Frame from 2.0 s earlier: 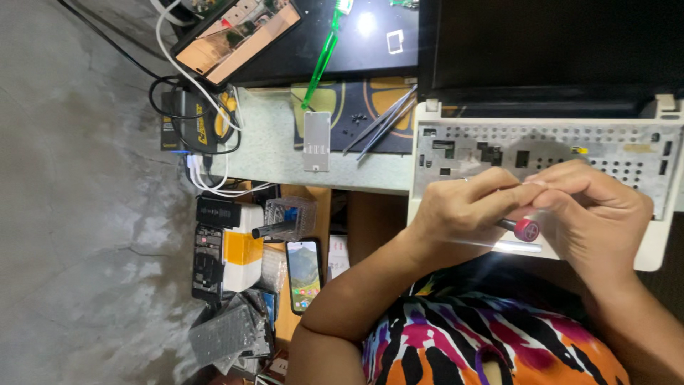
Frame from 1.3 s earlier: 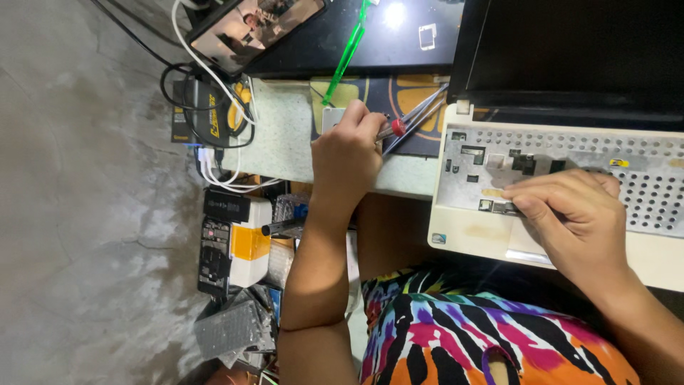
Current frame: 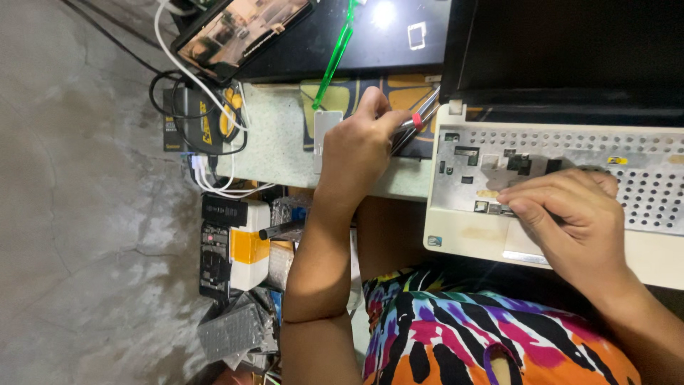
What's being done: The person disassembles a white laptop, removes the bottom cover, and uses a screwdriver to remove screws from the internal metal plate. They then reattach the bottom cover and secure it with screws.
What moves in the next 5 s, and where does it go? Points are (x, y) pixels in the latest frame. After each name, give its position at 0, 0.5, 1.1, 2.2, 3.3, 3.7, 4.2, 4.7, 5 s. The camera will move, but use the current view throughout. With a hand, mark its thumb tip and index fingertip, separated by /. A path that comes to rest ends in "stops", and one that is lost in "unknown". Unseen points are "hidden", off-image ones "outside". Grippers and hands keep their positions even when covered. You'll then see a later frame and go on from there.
precision screwdriver with red cap: (404, 125) (415, 125) (553, 220) (508, 181) (520, 186) (525, 184) (517, 169) (621, 132) (653, 143)
tiny black screw: hidden hidden hidden (558, 185) (564, 181) (562, 180) (591, 177) (676, 149) outside
left hand: (391, 126)/(408, 117) (403, 122)/(402, 121) (551, 204)/(589, 194) (502, 186)/(469, 153) (512, 192)/(474, 168) (538, 197)/(480, 170) (533, 177)/(481, 153) (616, 144)/(615, 93) (642, 157)/(659, 108)
right hand: (510, 204)/(506, 203) (515, 203)/(511, 194) (590, 185)/(580, 183) (583, 187)/(573, 185) (579, 184)/(571, 180) (584, 180)/(576, 178) (651, 198)/(658, 168) (618, 214)/(644, 178) (645, 199)/outside

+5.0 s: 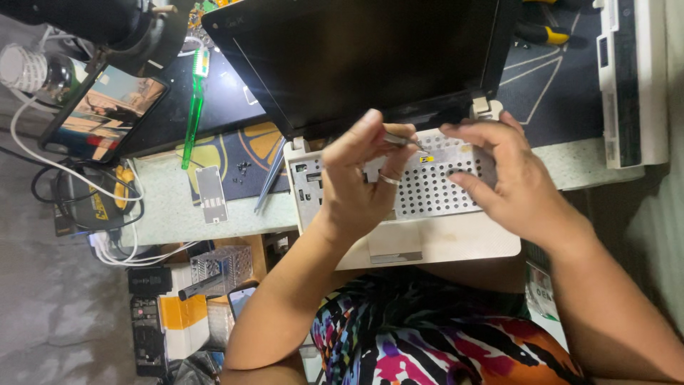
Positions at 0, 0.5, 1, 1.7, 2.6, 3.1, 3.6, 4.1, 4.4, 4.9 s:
precision screwdriver with red cap: (395, 139) (413, 145) (417, 145) (419, 148) hidden hidden hidden hidden hidden hidden
left hand: (407, 150)/(371, 116) (424, 154)/(406, 126) (426, 154)/(411, 125) (426, 154)/(411, 128) (432, 147)/(430, 118) (441, 149)/(449, 122) (445, 152)/(449, 119) (437, 156)/(442, 121) (443, 155)/(445, 122) (432, 148)/(442, 116)
right hand: (452, 178)/(470, 135) (453, 175)/(463, 132) (452, 174)/(459, 133) (451, 173)/(457, 135) (447, 173)/(453, 138) (449, 174)/(452, 134) (450, 174)/(452, 138) (450, 175)/(451, 140) (449, 175)/(450, 140) (435, 186)/(440, 140)

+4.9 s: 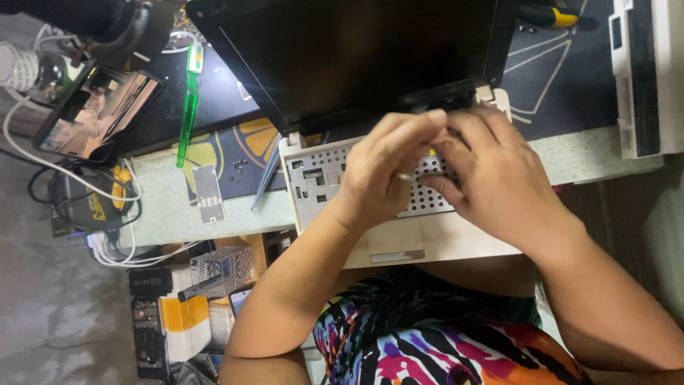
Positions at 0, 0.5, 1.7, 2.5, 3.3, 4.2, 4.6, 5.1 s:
precision screwdriver with red cap: hidden hidden hidden hidden (262, 160) (162, 184) (183, 160) (165, 176)
left hand: (429, 145)/(437, 112) (423, 163)/(437, 133) (441, 158)/(441, 131) (435, 150)/(433, 124) (292, 157)/(216, 154) (187, 180)/(120, 181) (206, 161)/(147, 149) (182, 171)/(122, 167)
right hand: (434, 184)/(438, 135) (436, 174)/(434, 138) (458, 160)/(441, 133) (452, 154)/(440, 128) (439, 156)/(436, 132) (478, 129)/(478, 121) (430, 155)/(432, 117) (425, 157)/(432, 126)

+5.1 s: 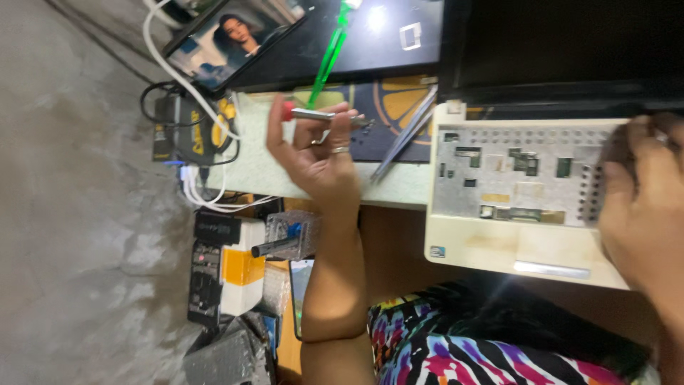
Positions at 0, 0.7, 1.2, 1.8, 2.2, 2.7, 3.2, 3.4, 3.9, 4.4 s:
precision screwdriver with red cap: (321, 115) (451, 146) (460, 149) (488, 187) (497, 191) (511, 191) (476, 179) (463, 174) (524, 138) (536, 143)
tiny black screw: (370, 122) (530, 177) (528, 179) (529, 187) (531, 188) (529, 189) (527, 187) (533, 179) hidden hidden
left hand: (341, 115)/(281, 95) (465, 153)/(396, 106) (474, 161)/(407, 118) (507, 197)/(455, 173) (512, 202)/(475, 177) (529, 204)/(501, 174) (498, 188)/(436, 159) (486, 179)/(421, 155) (532, 151)/(514, 113) (540, 149)/(541, 123)
right hand: (615, 160)/(642, 127) (522, 200)/(526, 161) (524, 193)/(525, 181) (523, 192)/(527, 179) (524, 193)/(529, 177) (522, 193)/(527, 180) (523, 193)/(529, 182) (528, 207)/(533, 195) (535, 211)/(544, 196) (548, 214)/(539, 196)

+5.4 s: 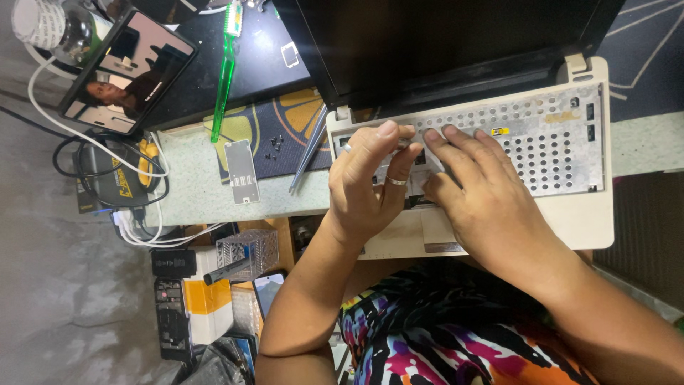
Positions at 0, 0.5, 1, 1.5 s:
left hand: (418, 146)/(389, 129) (423, 139)/(412, 117) (421, 153)/(426, 139) (437, 152)/(429, 130)

